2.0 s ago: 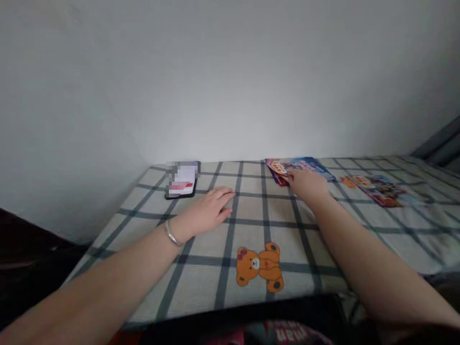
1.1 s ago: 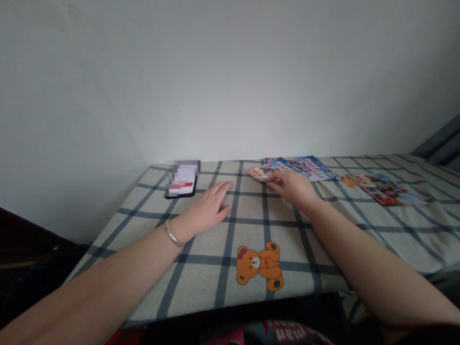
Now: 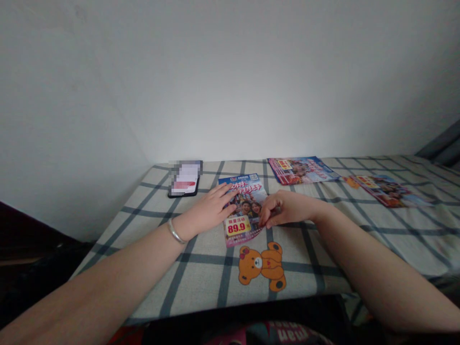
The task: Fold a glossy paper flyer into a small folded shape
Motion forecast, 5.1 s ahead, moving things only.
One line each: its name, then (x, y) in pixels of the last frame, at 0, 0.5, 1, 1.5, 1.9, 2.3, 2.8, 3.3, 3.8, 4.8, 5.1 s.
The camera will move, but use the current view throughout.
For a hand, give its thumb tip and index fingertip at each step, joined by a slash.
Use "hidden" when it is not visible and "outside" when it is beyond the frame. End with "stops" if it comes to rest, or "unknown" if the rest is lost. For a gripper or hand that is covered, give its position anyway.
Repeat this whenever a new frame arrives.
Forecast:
glossy colorful paper flyer: (242, 205) (244, 208) (246, 210) (249, 202) (249, 201) (250, 201) (250, 210) (250, 209) (250, 209) stops
left hand: (237, 206)/(240, 192) (237, 208)/(241, 197) (237, 205)/(245, 191) (239, 210)/(244, 193) (238, 211)/(244, 198) (238, 212)/(243, 199) (239, 214)/(241, 195) (238, 211)/(238, 192) (237, 207)/(236, 190) (232, 204)/(236, 183) (231, 200)/(234, 185)
right hand: (265, 227)/(264, 228) (256, 216)/(254, 218) (255, 208)/(256, 211) (258, 197)/(258, 197) (259, 197)/(260, 195) (258, 200)/(257, 183) (255, 210)/(251, 190) (254, 209)/(253, 188) (253, 205)/(255, 190) (254, 205)/(253, 184) (260, 200)/(258, 180)

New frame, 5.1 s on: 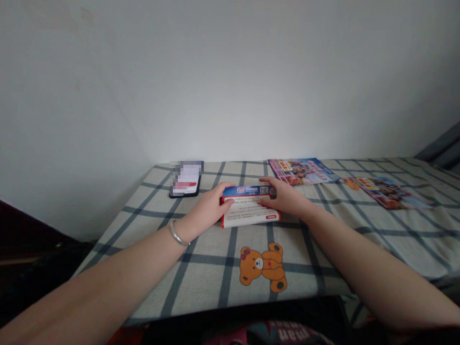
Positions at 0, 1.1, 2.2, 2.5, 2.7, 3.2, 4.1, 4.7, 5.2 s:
left hand: (232, 200)/(235, 186) (229, 197)/(230, 193) (225, 192)/(231, 189) (225, 191)/(228, 191) (225, 192)/(227, 192) (223, 191)/(228, 188) (226, 191)/(228, 193) stops
right hand: (261, 201)/(259, 181) (264, 195)/(264, 189) (265, 191)/(265, 189) (265, 191)/(265, 189) (265, 191)/(265, 189) (266, 190)/(266, 189) (264, 192)/(264, 192) stops

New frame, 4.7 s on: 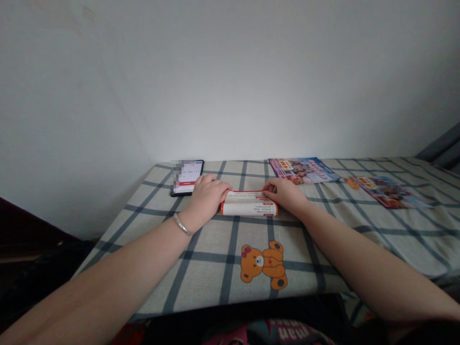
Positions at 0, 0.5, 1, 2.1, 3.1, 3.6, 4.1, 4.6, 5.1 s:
left hand: (229, 190)/(230, 193) (228, 190)/(229, 192) (231, 195)/(232, 197) (236, 213)/(233, 197) (238, 213)/(242, 197) (241, 214)/(243, 198) (247, 220)/(246, 199) (243, 221)/(244, 198) (239, 221)/(243, 200)
right hand: (265, 193)/(265, 193) (264, 193)/(265, 192) (261, 196)/(261, 195) (255, 209)/(254, 198) (252, 214)/(254, 199) (252, 216)/(254, 200) (250, 221)/(254, 199) (257, 221)/(254, 197) (261, 222)/(265, 201)

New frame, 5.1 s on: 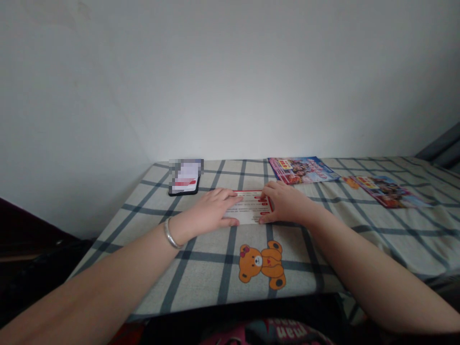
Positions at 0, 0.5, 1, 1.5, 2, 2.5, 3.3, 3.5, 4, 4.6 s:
glossy colorful paper flyer: (246, 207) (246, 207) (247, 207) (246, 202) (243, 191) (241, 189) (244, 191) (242, 191) (240, 187) (239, 186)
left hand: (237, 221)/(241, 200) (230, 223)/(238, 202) (227, 225)/(238, 202) (224, 214)/(239, 201) (237, 210)/(240, 203) (239, 203)/(236, 205) (241, 200)/(237, 204) (236, 198)/(234, 202) (231, 194)/(229, 196) (231, 191)/(231, 194)
right hand: (260, 222)/(264, 200) (265, 222)/(268, 201) (270, 222)/(270, 200) (268, 216)/(258, 200) (256, 207)/(251, 205) (251, 203)/(251, 204) (253, 202)/(251, 204) (256, 200)/(253, 201) (264, 193)/(263, 194) (261, 189)/(260, 187)

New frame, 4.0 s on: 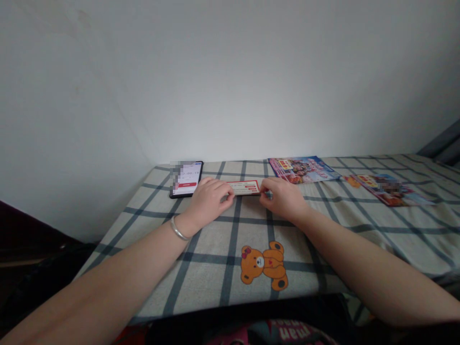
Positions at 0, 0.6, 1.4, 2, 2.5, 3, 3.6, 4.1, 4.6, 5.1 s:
glossy colorful paper flyer: (241, 188) (240, 187) (245, 189) (247, 191) (250, 189) (253, 188) (249, 192) stops
left hand: (232, 195)/(230, 197) (232, 192)/(232, 195) (239, 201)/(239, 204) (232, 199)/(234, 201) (226, 196)/(228, 197) (220, 194)/(222, 194) (236, 209)/(243, 206) (236, 212)/(245, 206) (237, 212)/(246, 204) (235, 208)/(242, 198)
right hand: (265, 193)/(264, 194) (262, 190)/(261, 187) (250, 202)/(248, 203) (257, 201)/(254, 203) (262, 199)/(259, 199) (268, 195)/(265, 194) (257, 209)/(254, 210) (271, 202)/(263, 204) (269, 210)/(262, 211) (260, 210)/(258, 211)

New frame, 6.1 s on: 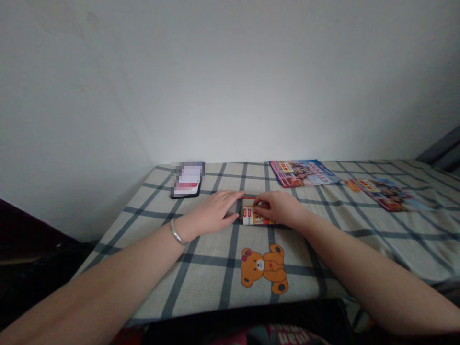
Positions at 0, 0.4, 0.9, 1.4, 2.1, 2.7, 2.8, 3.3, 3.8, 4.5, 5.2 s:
glossy colorful paper flyer: (257, 213) (258, 212) (259, 210) (258, 211) (254, 212) (254, 212) (253, 211) (250, 207) stops
left hand: (236, 214)/(245, 194) (236, 215)/(247, 196) (236, 214)/(249, 206) (237, 214)/(247, 205) (240, 207)/(248, 202) (241, 204)/(249, 199) (242, 204)/(248, 197) (236, 198)/(239, 196) (231, 194)/(234, 191) (231, 192)/(233, 191) (233, 197)/(234, 197)
right hand: (255, 209)/(255, 208) (255, 204)/(255, 204) (255, 200)/(256, 201) (253, 200)/(256, 200) (249, 208)/(251, 201) (253, 204)/(250, 203) (252, 203)/(250, 202) (252, 201)/(249, 197) (256, 197)/(254, 190) (257, 194)/(258, 192) (256, 198)/(256, 197)

